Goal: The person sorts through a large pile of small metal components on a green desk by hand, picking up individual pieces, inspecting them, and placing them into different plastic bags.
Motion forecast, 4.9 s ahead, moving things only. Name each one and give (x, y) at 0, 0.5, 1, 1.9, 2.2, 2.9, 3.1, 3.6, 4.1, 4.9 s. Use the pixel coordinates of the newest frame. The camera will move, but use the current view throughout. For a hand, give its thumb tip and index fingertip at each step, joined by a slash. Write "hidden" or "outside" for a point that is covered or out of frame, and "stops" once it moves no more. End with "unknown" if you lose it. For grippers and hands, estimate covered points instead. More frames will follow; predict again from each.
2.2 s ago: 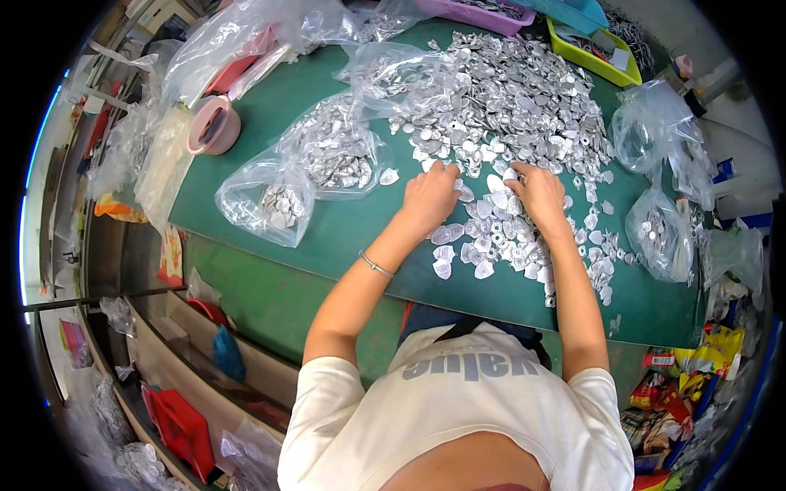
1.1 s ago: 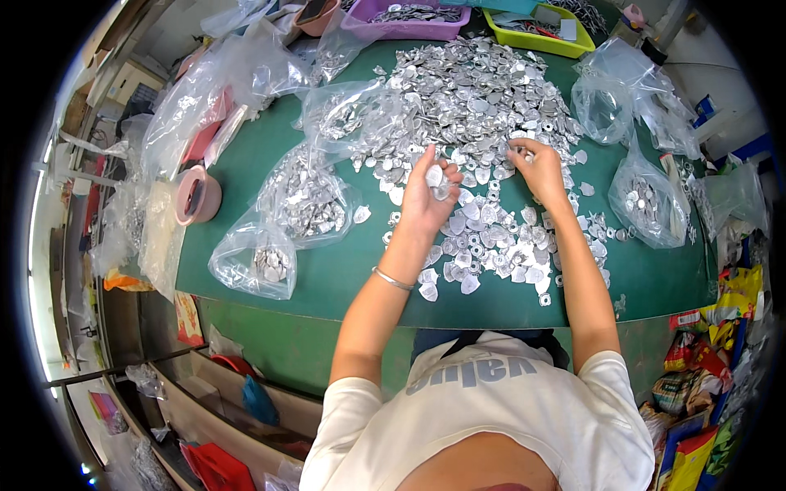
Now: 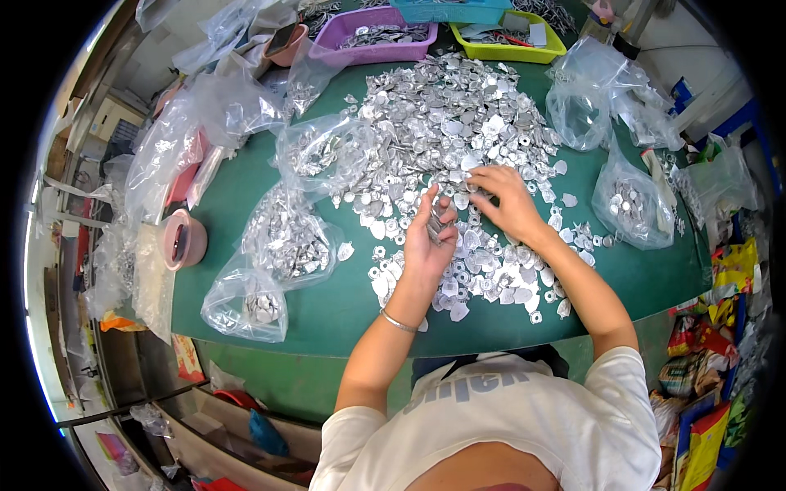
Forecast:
handful of flat silver metal pieces: (436, 221) (422, 221) (419, 216) (429, 212) (422, 216) (446, 220) (447, 223) (448, 231) (450, 232) (440, 226)
small stack of silver metal pieces: hidden hidden hidden (514, 200) (531, 201) (534, 219) (539, 219) (550, 220) hidden hidden
left hand: (415, 193)/(436, 187) (404, 192)/(417, 203) (405, 188)/(422, 180) (444, 209)/(448, 190) (435, 200)/(438, 187) (462, 228)/(449, 215) (481, 252)/(464, 237) (467, 239)/(461, 236) (462, 242)/(460, 227) (471, 265)/(474, 240)
right hand: (474, 194)/(472, 176) (460, 203)/(458, 172) (538, 253)/(528, 239) (502, 205)/(500, 188) (525, 192)/(523, 189) (525, 224)/(527, 216) (501, 238)/(499, 227) (550, 210)/(546, 209) (497, 239)/(495, 227) (513, 255)/(515, 239)

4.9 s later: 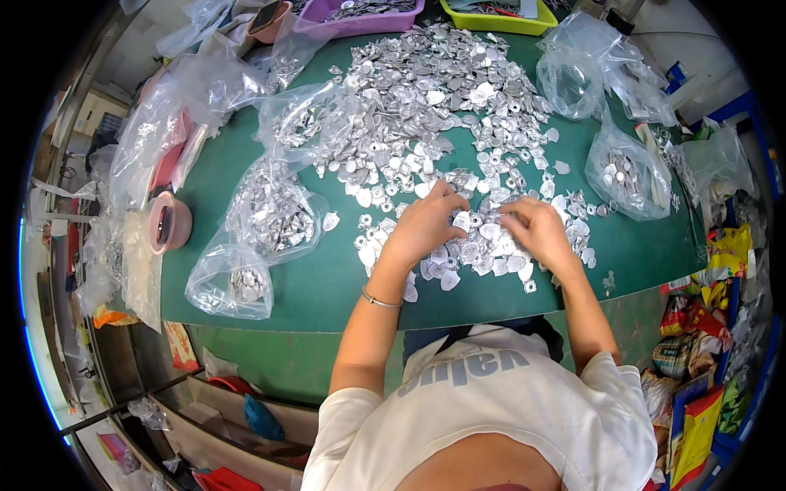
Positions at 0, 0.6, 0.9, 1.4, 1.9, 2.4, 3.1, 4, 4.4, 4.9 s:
handful of flat silver metal pieces: (427, 195) (418, 190) (418, 189) (439, 192) (433, 201) (432, 200) (426, 197) (425, 196) (432, 196) (456, 205)
small stack of silver metal pieces: hidden hidden (526, 220) (533, 211) (540, 203) (546, 195) hidden hidden (534, 194) (480, 189)
left hand: (461, 234)/(463, 209) (400, 155)/(416, 157) (430, 168)/(427, 156) (462, 194)/(461, 181) (451, 177)/(452, 179) (450, 174)/(450, 175) (440, 169)/(440, 168) (434, 169)/(437, 162) (430, 164)/(442, 168) (434, 167)/(470, 164)
right hand: (504, 223)/(505, 207) (495, 228)/(494, 213) (506, 224)/(506, 221) (520, 228)/(522, 206) (522, 221)/(524, 208) (551, 190)/(544, 191) (532, 172)/(536, 156) (500, 195)/(502, 180) (531, 168)/(515, 166) (498, 164)/(479, 165)

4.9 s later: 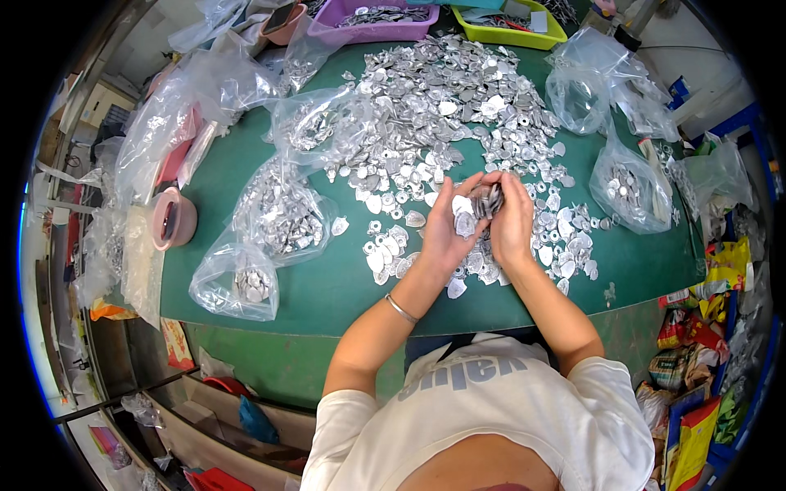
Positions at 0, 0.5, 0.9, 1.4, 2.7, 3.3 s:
handful of flat silver metal pieces: (464, 215) (473, 208) (467, 213) (469, 221) (478, 233) (456, 211)
left hand: (444, 177)/(480, 175) (434, 178)/(471, 168) (445, 181)/(474, 183) (458, 175)/(489, 189) (470, 181)/(507, 206) (436, 180)/(463, 173)
right hand: (507, 175)/(489, 176) (508, 188)/(495, 169) (465, 199)/(467, 185) (478, 213)/(479, 206) (492, 204)/(491, 205) (536, 199)/(538, 193)

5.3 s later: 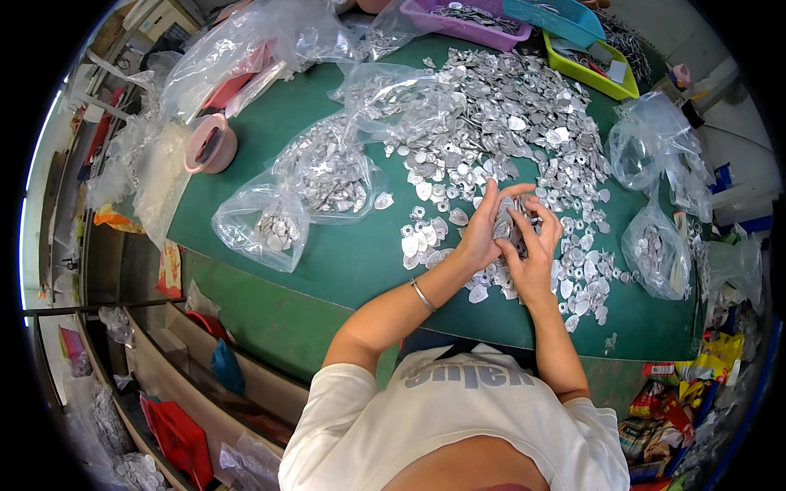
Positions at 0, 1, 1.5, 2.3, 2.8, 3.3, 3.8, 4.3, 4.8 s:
handful of flat silver metal pieces: (513, 221) (292, 243) hidden hidden hidden hidden hidden hidden hidden
handful of shield-shaped metal pieces: hidden hidden hidden (410, 247) (399, 249) (412, 237) (404, 246) (396, 254) (371, 259)
small stack of shield-shaped metal pieces: hidden hidden hidden hidden (495, 224) (475, 213) (497, 207) (489, 209) (482, 212)
left hand: (486, 179)/(532, 188) (264, 235)/(264, 222) (232, 243)/(228, 231) (426, 249)/(409, 231) (407, 253)/(399, 236) (421, 243)/(411, 229) (390, 237)/(387, 228) (408, 264)/(395, 245) (372, 238)/(384, 229)
right hand: (501, 242)/(511, 216) (515, 234)/(519, 212) (546, 231)/(546, 217) (504, 223)/(503, 211) (480, 225)/(488, 222) (462, 219)/(470, 204) (492, 186)/(479, 192) (449, 229)/(445, 213) (483, 184)/(460, 189)

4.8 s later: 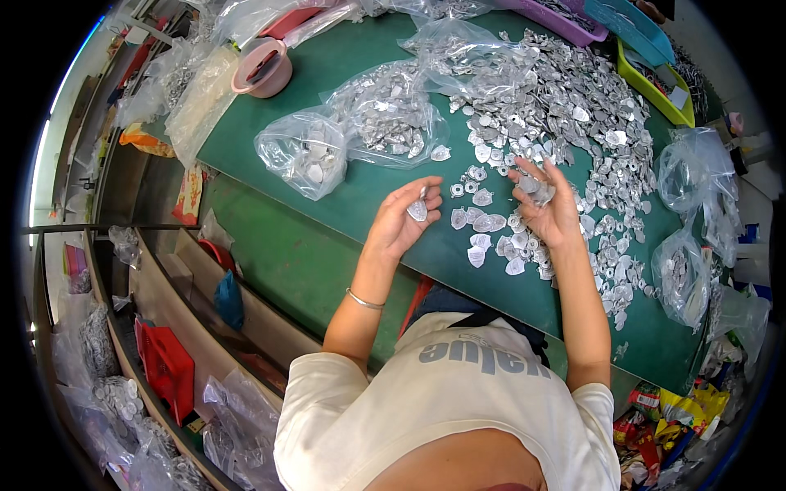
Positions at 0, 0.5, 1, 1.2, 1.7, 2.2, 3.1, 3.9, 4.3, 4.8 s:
handful of shield-shaped metal pieces: (418, 207) (429, 198) (442, 217) (451, 214) (442, 200) (453, 197) (472, 193) (480, 254) (474, 237) (484, 270)
small stack of shield-shaped metal pieces: (536, 188) (524, 202) (512, 215) hidden hidden hidden (536, 224) (533, 261) (531, 275) hidden
left hand: (423, 186)/(436, 180) (437, 204)/(422, 185) (455, 226)/(446, 204) (457, 221)/(451, 204) (461, 198)/(465, 194) (474, 204)/(475, 189) (476, 194)/(469, 195) (482, 266)/(480, 242) (487, 242)/(493, 233) (487, 227)/(511, 235)
right hand: (542, 162)/(518, 160) (479, 201)/(494, 200) (493, 218)/(492, 206) (484, 226)/(493, 216) (501, 228)/(503, 207) (505, 221)/(512, 225) (525, 212)/(515, 205) (516, 277)/(517, 258) (523, 275)/(527, 269) (478, 267)/(474, 249)

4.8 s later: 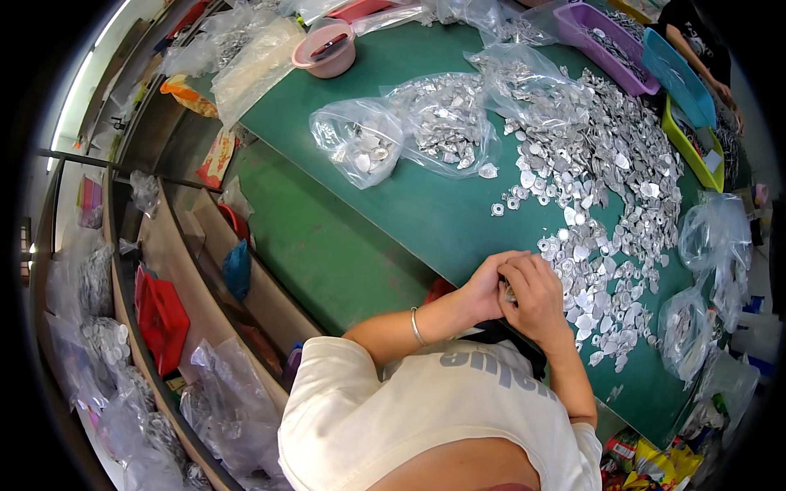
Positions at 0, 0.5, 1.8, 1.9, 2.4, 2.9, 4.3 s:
handful of shield-shaped metal pieces: (508, 290) (420, 217) hidden hidden hidden hidden hidden
left hand: (518, 249)/(539, 262) (405, 191)/(415, 189) (521, 274)/(546, 260) (513, 259)/(535, 246) (538, 282)/(556, 254) (545, 283)/(566, 273) (559, 296)/(567, 294)
right hand: (504, 286)/(505, 268) (519, 269)/(523, 258) (551, 313)/(557, 293) (571, 317)/(576, 305) (565, 276)/(589, 252) (598, 294)/(602, 292) (608, 273)/(621, 267)

